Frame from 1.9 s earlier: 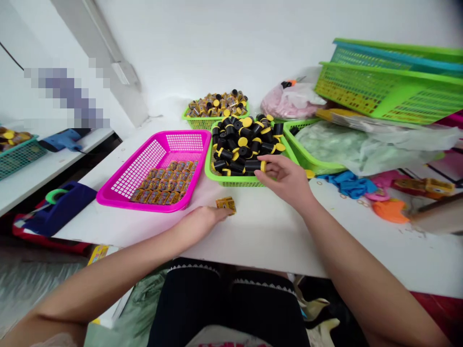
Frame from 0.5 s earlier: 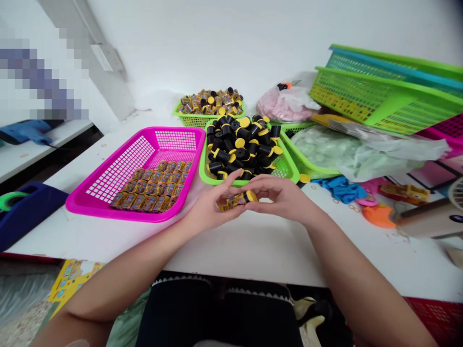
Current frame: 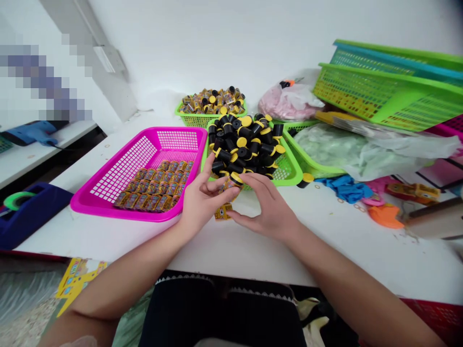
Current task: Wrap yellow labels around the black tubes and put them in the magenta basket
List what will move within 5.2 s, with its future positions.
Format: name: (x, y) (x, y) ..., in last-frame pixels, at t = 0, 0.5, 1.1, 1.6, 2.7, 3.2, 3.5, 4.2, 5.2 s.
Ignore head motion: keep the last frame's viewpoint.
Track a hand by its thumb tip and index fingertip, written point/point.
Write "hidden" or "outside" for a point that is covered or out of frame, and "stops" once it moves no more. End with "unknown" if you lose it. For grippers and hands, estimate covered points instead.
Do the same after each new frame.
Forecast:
black tube with yellow cap: (231, 182) (231, 199) (226, 202) (219, 215) hidden hidden hidden hidden hidden
yellow printed label: (229, 185) (229, 203) (225, 205) (216, 219) hidden hidden hidden hidden hidden
black tube with yellow cap: hidden hidden hidden hidden (264, 166) (261, 172) (260, 174) (260, 177) (253, 187)
yellow printed label: hidden hidden hidden hidden (221, 214) (223, 211) (228, 250) (244, 196) (236, 193)
left hand: (241, 191)/(211, 153) (251, 209)/(240, 168) (239, 213)/(237, 168) (238, 229)/(231, 182) (195, 179)/(199, 172) (224, 229)/(242, 224) (234, 289)/(240, 269) (243, 196)/(243, 183) (239, 195)/(215, 157)
right hand: (237, 204)/(241, 178) (234, 211)/(229, 190) (229, 217)/(220, 204) (224, 235)/(216, 223) (255, 170)/(262, 159) (255, 178)/(256, 167) (256, 178)/(255, 169) (265, 180)/(263, 166) (257, 190)/(255, 179)

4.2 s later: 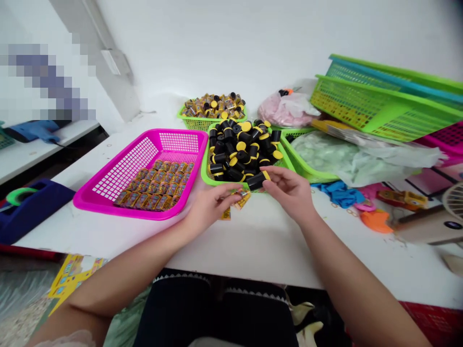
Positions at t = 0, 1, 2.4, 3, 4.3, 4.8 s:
black tube with yellow cap: (258, 180) (250, 189) (233, 204) (232, 210) hidden hidden
yellow printed label: (242, 198) (235, 195) (232, 208) (228, 213) hidden hidden
left hand: (241, 198)/(242, 185) (238, 196)/(216, 159) (241, 212)/(216, 162) (242, 228)/(239, 171) (161, 152)/(160, 143) (220, 225)/(232, 216)
right hand: (262, 183)/(260, 170) (255, 192)/(253, 182) (231, 220)/(228, 194) (233, 223)/(232, 210) (263, 167)/(264, 159) (263, 169)/(265, 154)

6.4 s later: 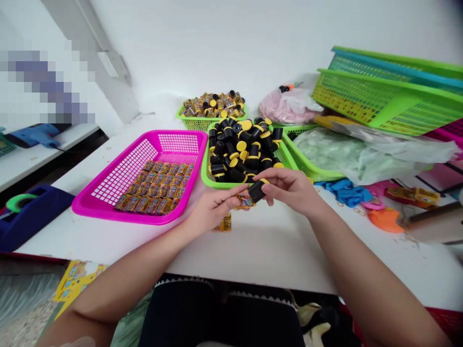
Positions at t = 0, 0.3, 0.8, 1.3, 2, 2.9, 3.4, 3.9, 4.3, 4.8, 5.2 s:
black tube with yellow cap: (258, 190) (253, 193) (240, 198) (238, 196) (231, 196) (220, 199) (183, 148) hidden hidden hidden hidden
yellow printed label: (244, 201) (235, 199) (232, 204) (232, 200) (229, 200) (215, 202) (183, 151) hidden hidden hidden hidden
yellow printed label: hidden hidden hidden hidden hidden (221, 223) (221, 223) (221, 223) (221, 235) (231, 216) (247, 200)
left hand: (242, 200)/(250, 187) (247, 208)/(242, 177) (241, 207)/(237, 168) (244, 206)/(220, 160) (246, 204)/(204, 156) (230, 205)/(225, 188) (192, 152)/(187, 149) (200, 148)/(196, 142) (232, 284)/(231, 248) (227, 225)/(237, 219) (251, 204)/(247, 193)
right hand: (262, 187)/(255, 181) (255, 197)/(252, 184) (234, 197)/(242, 198) (242, 186)/(250, 178) (233, 211)/(230, 193) (241, 200)/(240, 177) (257, 173)/(261, 166) (261, 169)/(260, 156) (262, 168)/(259, 156) (265, 166)/(261, 155) (277, 163)/(271, 154)

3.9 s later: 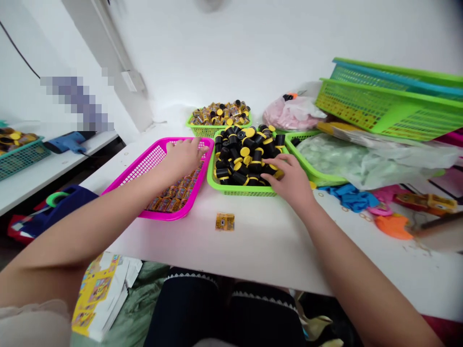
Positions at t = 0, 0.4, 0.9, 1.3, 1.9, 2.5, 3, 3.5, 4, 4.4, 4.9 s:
black tube with yellow cap: (271, 173) (271, 170) (271, 167) (271, 173) (258, 183) (255, 187) (241, 194) (233, 191) (224, 205) (228, 203) (191, 174)
yellow printed label: (225, 222) (225, 235) (235, 216) (249, 201) (240, 194) (243, 198) (234, 198) (231, 193) (224, 209) (227, 208) (188, 177)
left hand: (207, 153)/(204, 148) (234, 281)/(234, 247) (230, 224)/(240, 219) (253, 204)/(249, 195) (242, 199)/(238, 192) (238, 197)/(250, 197) (246, 206)/(240, 175) (241, 200)/(218, 163) (241, 217)/(236, 177) (244, 213)/(231, 176) (200, 180)/(198, 175)
right hand: (264, 173)/(263, 161) (264, 172)/(261, 160) (266, 170)/(263, 160) (276, 167)/(271, 159) (267, 178)/(262, 172) (263, 181)/(258, 175) (242, 201)/(245, 180) (233, 209)/(231, 185) (230, 218)/(221, 202) (227, 220)/(226, 202) (266, 173)/(269, 176)

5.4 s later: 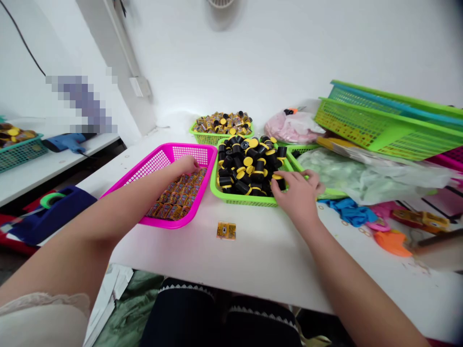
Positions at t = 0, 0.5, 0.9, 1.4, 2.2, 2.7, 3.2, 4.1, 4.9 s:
black tube with yellow cap: (279, 181) (276, 181) (275, 182) (281, 178) (265, 193) (265, 197) (261, 200) (251, 205) (246, 202)
yellow printed label: (226, 231) (229, 228) (224, 262) (248, 225) (243, 204) (245, 207) (245, 210) (235, 208) (233, 204)
left hand: (201, 170)/(198, 168) (238, 277)/(239, 243) (212, 287)/(229, 272) (244, 229)/(252, 222) (243, 197)/(240, 204) (243, 204)/(243, 215) (243, 206)/(235, 221) (252, 220)/(239, 193) (248, 213)/(241, 197)
right hand: (275, 180)/(275, 175) (273, 180)/(272, 174) (271, 181)/(271, 175) (274, 182)/(280, 161) (272, 190)/(268, 185) (273, 193)/(266, 188) (267, 194)/(264, 191) (250, 210)/(250, 199) (252, 196)/(249, 195)

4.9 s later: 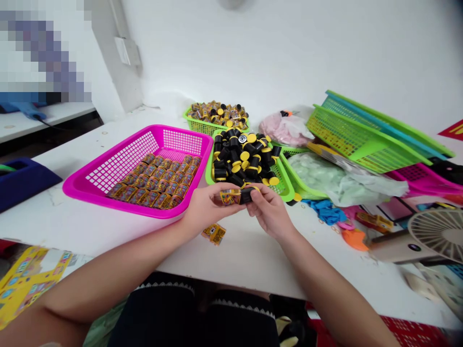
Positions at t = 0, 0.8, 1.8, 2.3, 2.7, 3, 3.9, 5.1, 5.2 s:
black tube with yellow cap: (244, 196) (238, 199) (230, 209) (230, 227) (197, 164) (180, 139) hidden hidden hidden
yellow printed label: (230, 197) (233, 203) (228, 211) (227, 230) (192, 166) (180, 143) hidden hidden hidden
black tube with yellow cap: hidden hidden hidden hidden (275, 180) (275, 178) (272, 172) (271, 176) (266, 188)
yellow printed label: (214, 233) (214, 233) (214, 233) (214, 233) (214, 233) (214, 233) (211, 242) (245, 202) (245, 201)
yellow printed label: hidden hidden hidden hidden hidden hidden (212, 243) (215, 230) (215, 230)
left hand: (245, 207)/(238, 190) (246, 211)/(239, 183) (244, 218)/(237, 185) (246, 251)/(254, 212) (210, 175)/(206, 168) (186, 147)/(183, 142) (208, 292)/(214, 257) (248, 205)/(247, 196) (241, 204)/(243, 183)
right hand: (252, 190)/(246, 189) (243, 202)/(246, 192) (228, 225)/(227, 210) (245, 245)/(233, 229) (268, 174)/(268, 163) (269, 180)/(267, 175) (271, 176)/(272, 168) (277, 179)/(277, 168) (276, 183)/(269, 179)

